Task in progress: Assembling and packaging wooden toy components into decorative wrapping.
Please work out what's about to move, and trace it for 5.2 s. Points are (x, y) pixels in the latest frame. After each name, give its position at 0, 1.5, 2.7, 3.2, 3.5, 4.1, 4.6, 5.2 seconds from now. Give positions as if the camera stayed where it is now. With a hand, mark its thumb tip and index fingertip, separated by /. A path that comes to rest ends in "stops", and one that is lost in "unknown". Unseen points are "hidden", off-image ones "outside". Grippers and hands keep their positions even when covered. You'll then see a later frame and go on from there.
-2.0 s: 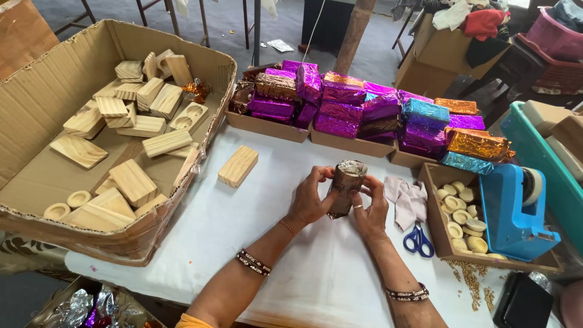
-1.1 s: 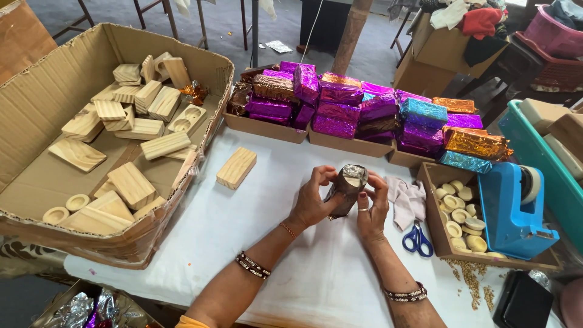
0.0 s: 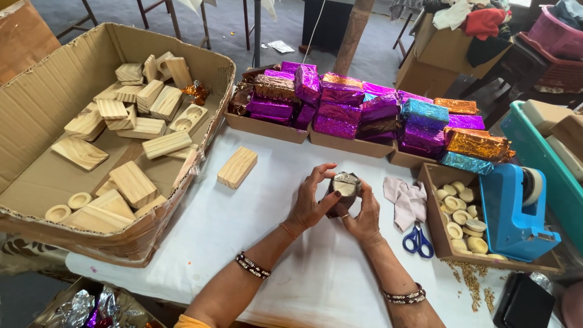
left hand: (339, 194)/(333, 165) (339, 194)/(336, 182) (346, 195)/(342, 182) (346, 192)/(335, 180) (346, 193)/(337, 180) (344, 195)/(343, 184) (341, 191)/(335, 176) (344, 192)/(343, 182)
right hand: (337, 204)/(355, 178) (339, 198)/(366, 173) (349, 197)/(357, 183) (351, 194)/(363, 184) (351, 195)/(361, 183) (349, 196)/(353, 185) (352, 190)/(350, 189) (352, 195)/(354, 177)

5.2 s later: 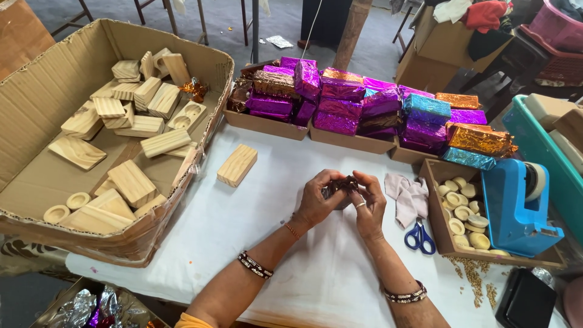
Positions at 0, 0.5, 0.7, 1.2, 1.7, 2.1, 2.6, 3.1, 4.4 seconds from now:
left hand: (344, 190)/(343, 179) (343, 189)/(345, 184) (340, 189)/(343, 184) (340, 192)/(342, 185) (340, 186)/(340, 183) (340, 190)/(338, 180) (343, 186)/(338, 166) (345, 189)/(336, 163) (343, 190)/(334, 172)
right hand: (352, 192)/(355, 174) (349, 191)/(352, 187) (350, 191)/(352, 186) (350, 190)/(352, 183) (351, 191)/(348, 188) (351, 193)/(347, 187) (352, 193)/(350, 188) (350, 185)/(355, 172) (350, 186)/(355, 169)

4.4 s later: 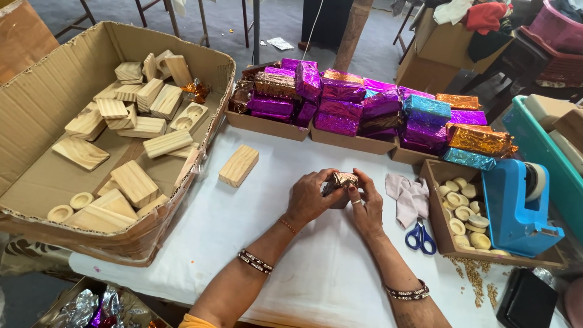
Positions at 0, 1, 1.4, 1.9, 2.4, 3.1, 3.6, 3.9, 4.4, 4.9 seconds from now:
left hand: (344, 190)/(334, 172) (343, 197)/(337, 178) (343, 194)/(340, 181) (342, 193)/(336, 179) (343, 193)/(340, 184) (346, 190)/(336, 171) (346, 190)/(344, 182) stops
right hand: (350, 186)/(356, 169) (364, 191)/(358, 181) (352, 194)/(353, 184) (355, 191)/(356, 184) (357, 193)/(353, 186) (352, 192)/(356, 183) (354, 193)/(351, 185) (351, 193)/(351, 187) stops

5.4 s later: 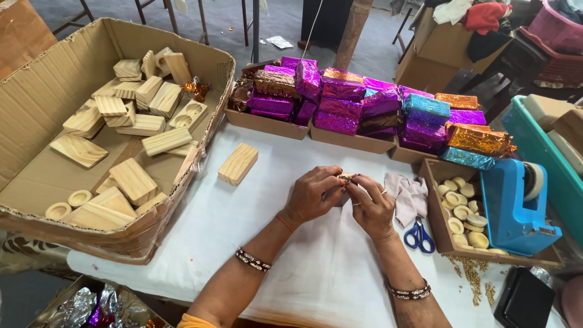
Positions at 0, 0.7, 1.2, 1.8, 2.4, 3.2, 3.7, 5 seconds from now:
left hand: (341, 187)/(339, 182) (339, 188)/(344, 178) (342, 186)/(344, 179) (342, 193)/(342, 168) (344, 187)/(342, 177) (347, 190)/(339, 171) (344, 190)/(341, 183) (345, 189)/(341, 181)
right hand: (352, 189)/(349, 183) (353, 190)/(350, 185) (357, 187)/(360, 175) (350, 187)/(355, 171) (350, 187)/(355, 171) (361, 185)/(365, 167) (387, 202)/(384, 199) (540, 212)/(535, 215)

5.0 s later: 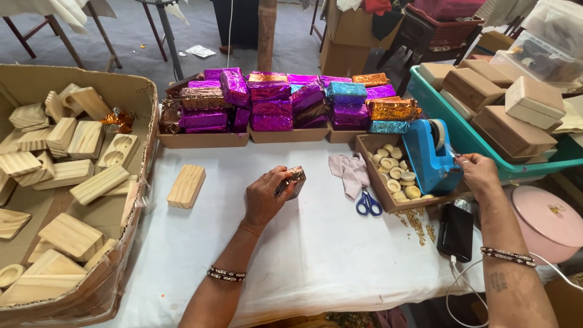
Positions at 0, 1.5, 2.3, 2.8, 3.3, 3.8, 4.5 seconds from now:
piece of clear tape: hidden (461, 181) (354, 195) (302, 178) (302, 178) hidden hidden
right hand: (456, 156)/(454, 159) (459, 178)/(463, 180) (355, 192)/(355, 186) (303, 181)/(304, 181) (304, 182)/(310, 179) (305, 183)/(311, 176) (304, 182)/(312, 172)

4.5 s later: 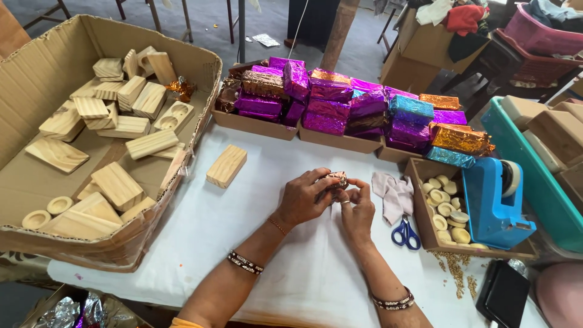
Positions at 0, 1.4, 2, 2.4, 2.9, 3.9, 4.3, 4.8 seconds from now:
wooden block in copper-brown foil: (335, 184) (318, 180) (320, 189) (337, 185) (337, 191) (334, 191) (332, 190) (326, 181)
left hand: (332, 192)/(336, 180) (317, 175)/(304, 157) (310, 168)/(311, 163) (322, 176)/(316, 160) (332, 195)/(334, 174) (337, 206)/(332, 178) (336, 197)/(331, 177) (331, 189)/(318, 170)
right hand: (338, 190)/(349, 182) (344, 193)/(346, 186) (326, 208)/(323, 186) (336, 195)/(352, 179) (335, 198)/(350, 178) (337, 206)/(345, 182) (347, 196)/(351, 184) (337, 192)/(341, 185)

